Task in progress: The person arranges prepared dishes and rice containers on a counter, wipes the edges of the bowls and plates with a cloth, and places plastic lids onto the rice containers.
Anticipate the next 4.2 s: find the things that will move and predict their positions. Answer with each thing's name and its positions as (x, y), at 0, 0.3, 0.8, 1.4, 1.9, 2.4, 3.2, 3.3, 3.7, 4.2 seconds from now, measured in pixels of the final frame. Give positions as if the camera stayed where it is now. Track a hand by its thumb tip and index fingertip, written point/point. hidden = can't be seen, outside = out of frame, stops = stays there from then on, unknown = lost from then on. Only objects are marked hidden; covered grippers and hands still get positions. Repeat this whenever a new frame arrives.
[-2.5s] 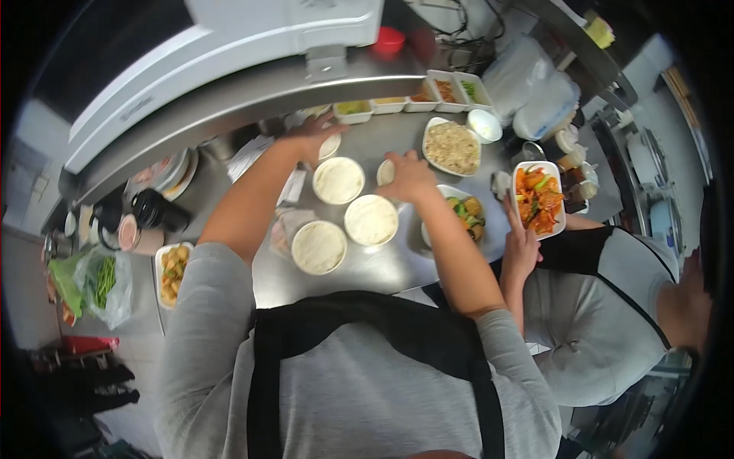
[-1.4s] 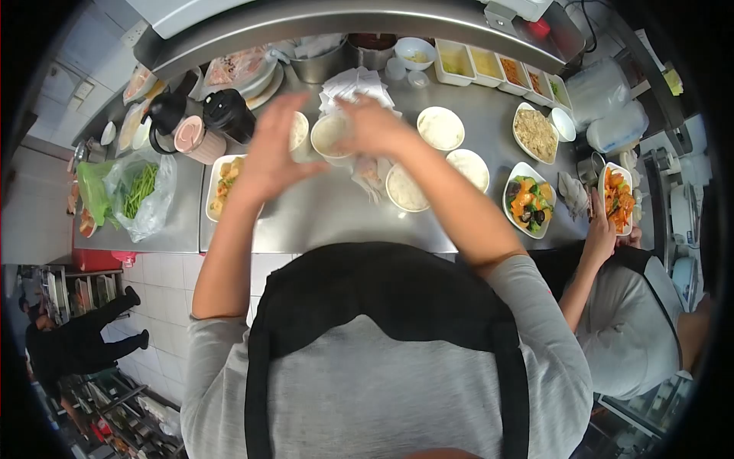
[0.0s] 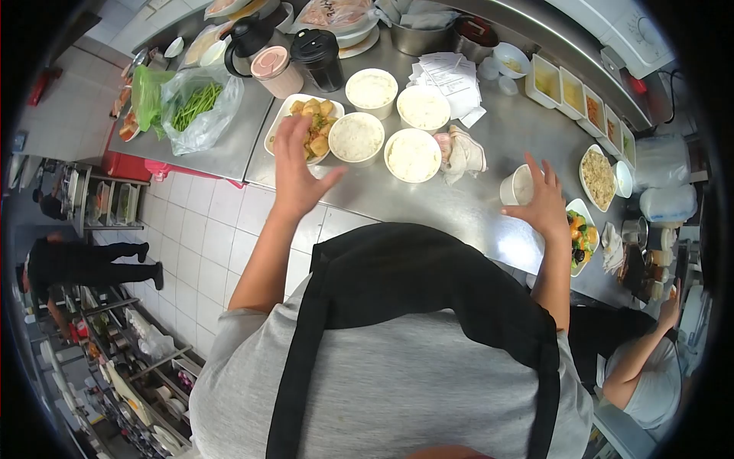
white paper cup of rice: (517, 186) (512, 195) (471, 198) (463, 146) stops
white wiping cloth: (462, 154) (462, 154) (494, 141) (517, 153) (550, 164) (602, 209) (506, 143) stops
left hand: (341, 170)/(313, 117) (435, 195)/(450, 147) (506, 114)/(515, 117) (518, 148)/(536, 137) (567, 169)/(571, 156) (507, 184)/(516, 176) (507, 216)/(518, 215) (501, 222)/(511, 221) (523, 189)/(529, 189) unknown
right hand: (511, 212)/(529, 157) (510, 213)/(527, 167) (475, 224)/(489, 177) (523, 215)/(529, 207) (566, 179)/(579, 165) (625, 221)/(630, 206) (629, 187)/(627, 175) (622, 181)/(621, 175) (655, 157)/(658, 154) (651, 279)/(658, 267)

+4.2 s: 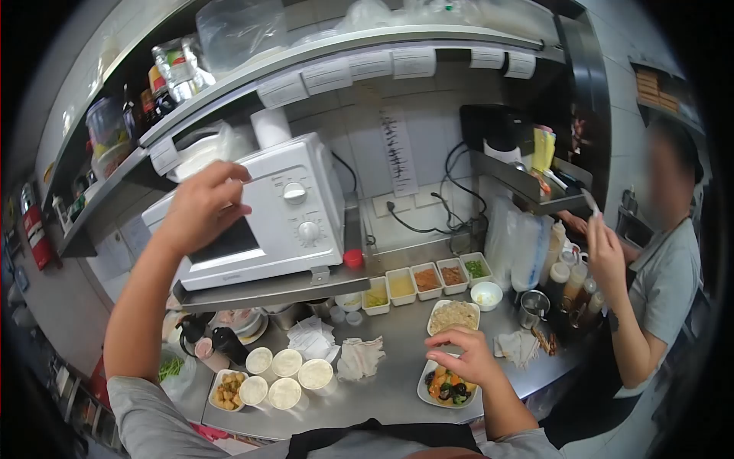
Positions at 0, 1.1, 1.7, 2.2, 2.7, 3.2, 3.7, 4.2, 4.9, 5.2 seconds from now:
clear plastic bin of lids: hidden hidden hidden (485, 4) (499, 11) (491, 6) outside outside (104, 385) (164, 408)
left hand: (243, 212)/(228, 206) (203, 423)/(221, 382) (130, 401)/(122, 361) (167, 358)/(173, 324) (199, 294)/(200, 270) (200, 295)/(196, 257) (200, 304)/(191, 248) (92, 237)/(125, 202) unknown
right hand: (431, 357)/(432, 344) (353, 82)/(357, 57) (351, 3)/outside outside outside outside outside outside (112, 352)/(120, 323) outside

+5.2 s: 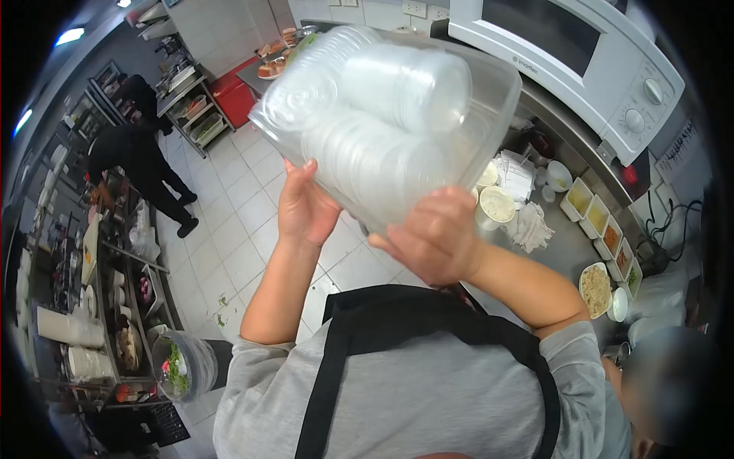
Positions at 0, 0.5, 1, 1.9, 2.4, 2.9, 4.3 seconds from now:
clear plastic bin of lids: (384, 120) (404, 195) (413, 202) (339, 188) (375, 194) stops
clear round plastic lid: hidden hidden (411, 274) (487, 250) hidden hidden hidden
left hand: (306, 159)/(327, 138) (328, 203)/(341, 176) (345, 199)/(347, 165) (255, 208)/(275, 194) (303, 196)/(316, 176) (313, 196)/(319, 169) (319, 196)/(324, 167)
right hand: (380, 249)/(389, 234) (440, 235)/(428, 225) (437, 266)/(429, 243) (505, 242)/(503, 240) (378, 231)/(357, 220) (382, 250)/(369, 233) (385, 239)/(371, 215)

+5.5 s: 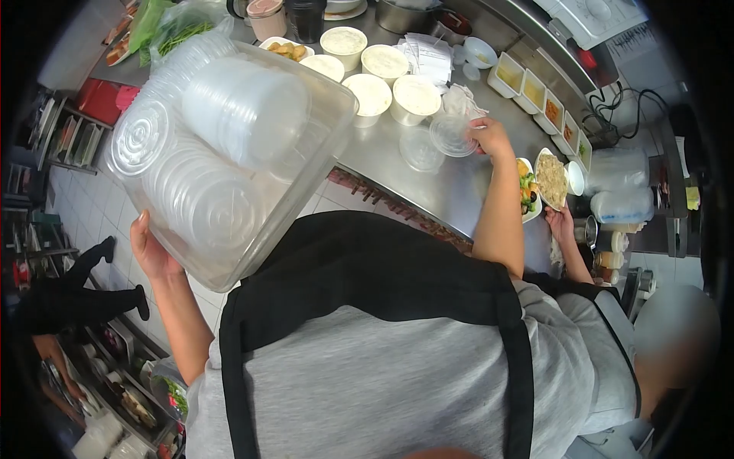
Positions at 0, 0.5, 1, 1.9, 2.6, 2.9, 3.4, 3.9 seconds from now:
clear plastic bin of lids: (227, 155) (241, 155) (252, 153) (247, 149) (233, 140) (163, 142) (204, 96) hidden
clear round plastic lid: (454, 134) (423, 149) (423, 149) (423, 149) (423, 149) (423, 149) hidden hidden
clear round plastic lid: hidden hidden hidden (256, 232) (244, 116) (459, 116) (439, 134) (423, 148)
left hand: (140, 216)/(157, 188) (150, 214)/(167, 187) (171, 198)/(178, 160) (172, 193)/(171, 147) (161, 191)/(169, 159) (99, 221)/(111, 192) (101, 156)/(129, 128) unknown
right hand: (466, 133)/(469, 127) (465, 131)/(464, 130) (291, 188)/(263, 177) (259, 205)/(246, 203) (312, 3)/outside (484, 105)/(481, 99) (428, 125)/(478, 38) unknown

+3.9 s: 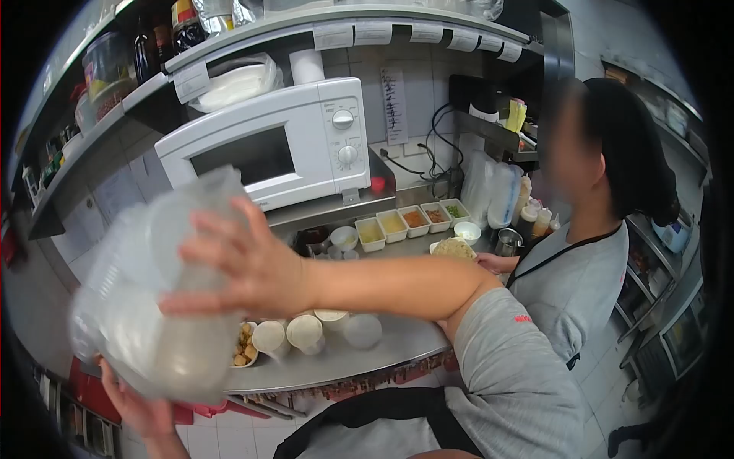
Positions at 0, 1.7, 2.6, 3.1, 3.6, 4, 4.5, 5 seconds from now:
clear plastic bin of lids: (163, 293) hidden outside outside outside outside outside outside
left hand: (98, 366)/(114, 331) (96, 310)/(117, 249) unknown
right hand: (213, 297)/(170, 300) (457, 307)/(433, 313) outside outside outside (441, 456)/(441, 445) (437, 451)/(432, 439) (446, 447)/(441, 435)

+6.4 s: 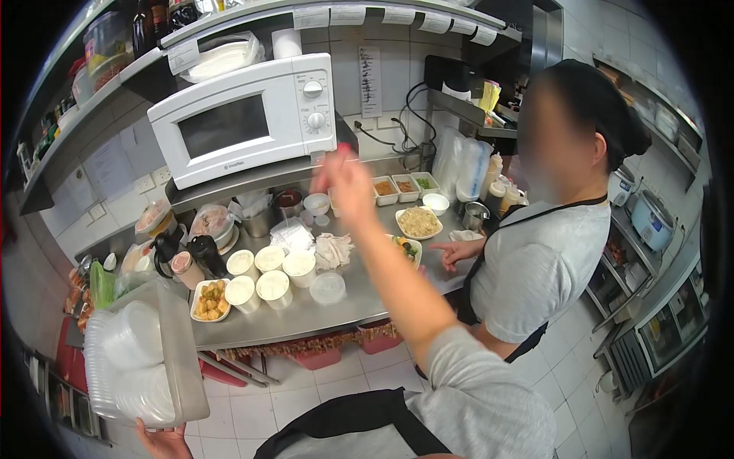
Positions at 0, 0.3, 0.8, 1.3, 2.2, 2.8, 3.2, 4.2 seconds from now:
clear plastic bin of lids: (143, 356) (148, 341) (153, 349) (141, 399) (163, 438) (152, 455) outside hidden
left hand: (136, 420)/(138, 406) (141, 405)/(140, 390) (151, 404)/(153, 393) (132, 451)/(133, 438) outside outside outside (180, 245)/(188, 178)
right hand: (328, 164)/(319, 168) (384, 40)/(413, 38) (399, 36)/(428, 28) (313, 288)/(318, 283) outside outside outside unknown

